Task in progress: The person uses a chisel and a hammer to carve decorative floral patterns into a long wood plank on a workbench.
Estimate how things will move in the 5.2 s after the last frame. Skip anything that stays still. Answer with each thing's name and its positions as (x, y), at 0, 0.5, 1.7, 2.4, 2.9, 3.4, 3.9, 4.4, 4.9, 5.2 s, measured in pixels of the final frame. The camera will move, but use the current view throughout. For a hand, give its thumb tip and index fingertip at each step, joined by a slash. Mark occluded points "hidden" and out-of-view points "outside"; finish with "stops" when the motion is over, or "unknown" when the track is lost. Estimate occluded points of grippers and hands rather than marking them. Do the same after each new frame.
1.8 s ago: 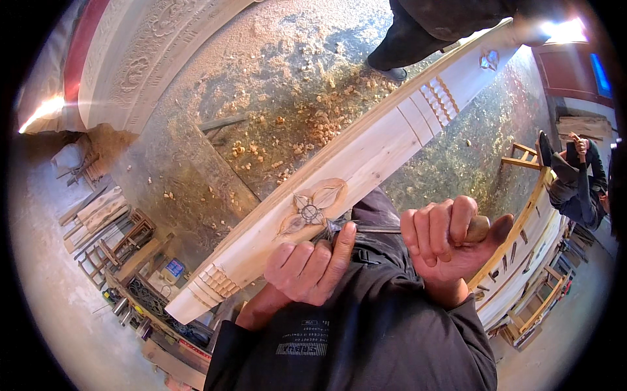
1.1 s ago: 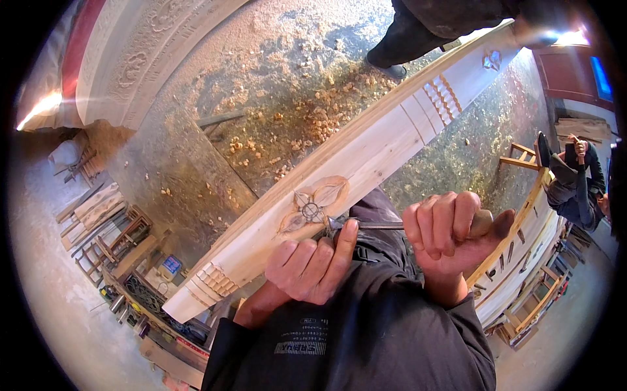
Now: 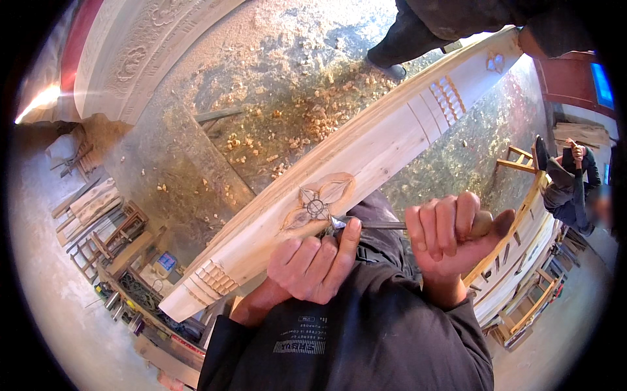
wooden-handled carving chisel: (405, 226) (407, 232) (404, 226) (404, 231) (404, 239) (387, 252) (225, 281) (414, 286) (360, 279) (363, 281)
left hand: (337, 237)/(352, 220) (341, 238)/(354, 223) (337, 238)/(350, 220) (335, 241)/(350, 224) (337, 243)/(351, 224) (341, 242)/(343, 222) (332, 240)/(327, 227) (363, 248)/(360, 237) (361, 231)/(352, 225) (357, 234)/(346, 228)
right hand: (520, 207)/(465, 240) (525, 221)/(467, 250) (512, 202)/(463, 239) (516, 217)/(463, 249) (527, 244)/(463, 262) (512, 323)/(436, 291) (164, 326)/(230, 273) (454, 381)/(439, 330) (327, 390)/(355, 346) outside/(362, 353)

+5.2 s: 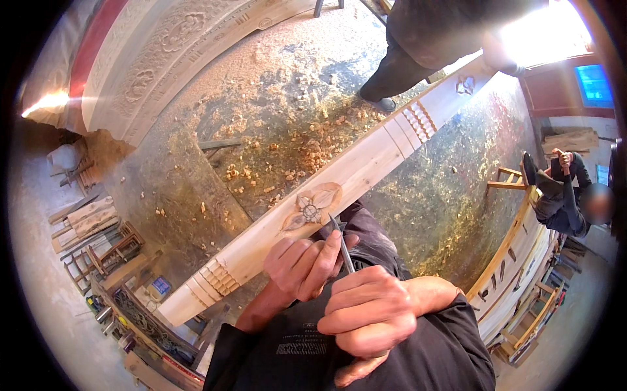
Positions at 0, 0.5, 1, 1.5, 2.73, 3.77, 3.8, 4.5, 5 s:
wooden-handled carving chisel: (351, 271) (371, 253) (375, 249) (383, 229) (345, 300) (364, 248) (363, 247) (360, 242) (356, 238)
left hand: (346, 237)/(335, 229) (337, 244)/(336, 226) (338, 239)/(339, 222) (334, 238)/(345, 213) (328, 278)/(327, 271) (346, 244)/(343, 234) (346, 244)/(343, 233) (344, 245)/(341, 227) (343, 241)/(341, 225)
right hand: (335, 378)/(353, 335) (436, 328)/(408, 304) (448, 311)/(415, 297) (482, 237)/(430, 260) (379, 388)/(369, 358) (472, 331)/(399, 297) (475, 330)/(399, 296) (427, 281)/(396, 285) (442, 288)/(392, 281)

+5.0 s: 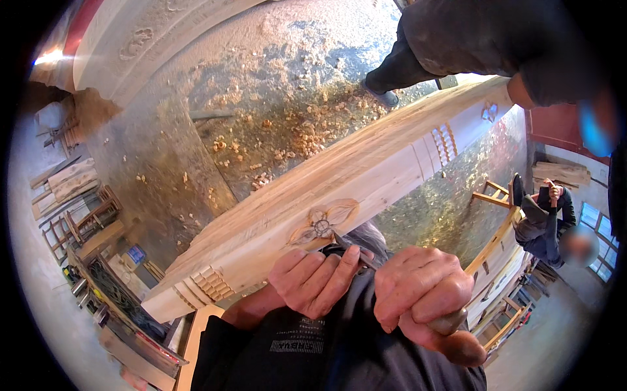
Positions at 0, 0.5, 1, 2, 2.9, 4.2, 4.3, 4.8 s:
wooden-handled carving chisel: (375, 269) (385, 266) (392, 272) (383, 268) (381, 267) (409, 282) (408, 291) (336, 349)
left hand: (350, 257)/(353, 244) (344, 253)/(341, 232) (355, 257)/(359, 245) (353, 257)/(355, 243) (351, 255)/(353, 243) (358, 263)/(372, 254) (360, 271)/(370, 262) (325, 294)/(331, 283)
right hand: (465, 343)/(413, 322) (390, 325)/(379, 290) (498, 345)/(436, 311) (481, 339)/(422, 317) (478, 338)/(419, 314) (445, 385)/(438, 328) (405, 389)/(429, 342) outside/(338, 382)

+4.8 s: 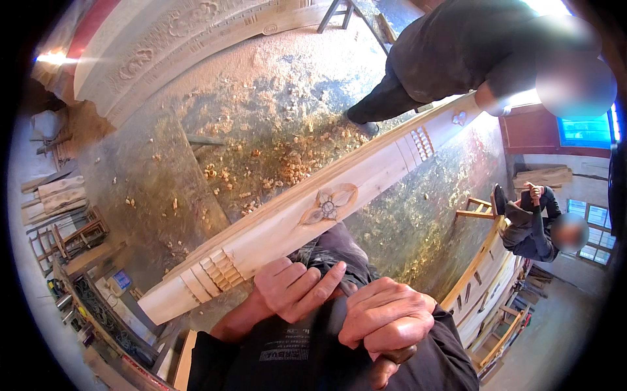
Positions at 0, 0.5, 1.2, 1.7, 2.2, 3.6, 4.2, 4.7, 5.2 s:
wooden-handled carving chisel: (358, 305) (335, 284) (323, 273) (325, 272) (365, 284) (373, 263) stops
left hand: (332, 280)/(338, 264) (342, 266)/(333, 247) (328, 253)/(325, 237) (330, 252)/(326, 235) (348, 257)/(349, 245) (354, 244)/(354, 232) stops
right hand: (371, 386)/(365, 345) (291, 361)/(325, 337) (286, 352)/(319, 324) (288, 354)/(320, 326) (356, 321)/(378, 292) (380, 280)/(382, 264) stops

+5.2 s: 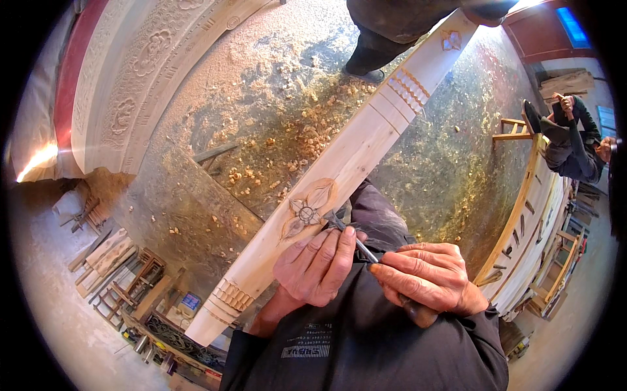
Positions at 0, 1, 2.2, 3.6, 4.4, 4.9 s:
wooden-handled carving chisel: (376, 262) (374, 264) (372, 261) (392, 261) (417, 257) (438, 262)
left hand: (356, 239)/(349, 228) (352, 241)/(347, 229) (348, 241)/(347, 226) (365, 243)/(357, 234) (348, 234)/(347, 234) (407, 251)/(407, 250)
right hand: (387, 278)/(379, 267) (383, 275)/(376, 269) (380, 269)/(373, 263) (395, 268)/(394, 262) (413, 255)/(415, 252) (429, 254)/(432, 249)

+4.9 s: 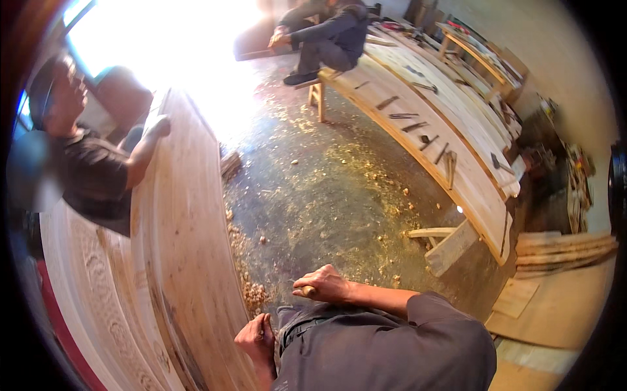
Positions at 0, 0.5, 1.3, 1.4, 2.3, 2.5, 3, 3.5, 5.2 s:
wooden-handled carving chisel: (306, 290) (383, 248) (408, 200) (407, 196) (416, 142) (415, 141) (415, 135) (415, 135) hidden
slim metal gouge: (430, 143) (430, 143) (430, 143) (430, 143) (430, 143) (430, 143) (429, 145) (433, 150) (337, 186)
left hand: (268, 316)/(264, 317) (333, 258)/(329, 258) (272, 251)/(272, 255) (278, 246)/(278, 250) (342, 194)/(337, 203) (342, 193)/(339, 202) (339, 191)/(337, 199) (346, 185)/(342, 192) (310, 248)/(304, 250)
right hand: (296, 293)/(298, 287) (372, 250)/(371, 248) (403, 206)/(401, 206) (401, 201)/(398, 203) (411, 144)/(412, 147) (412, 142)/(414, 145) (428, 148)/(430, 152) (430, 152)/(432, 156) (345, 186)/(340, 186)

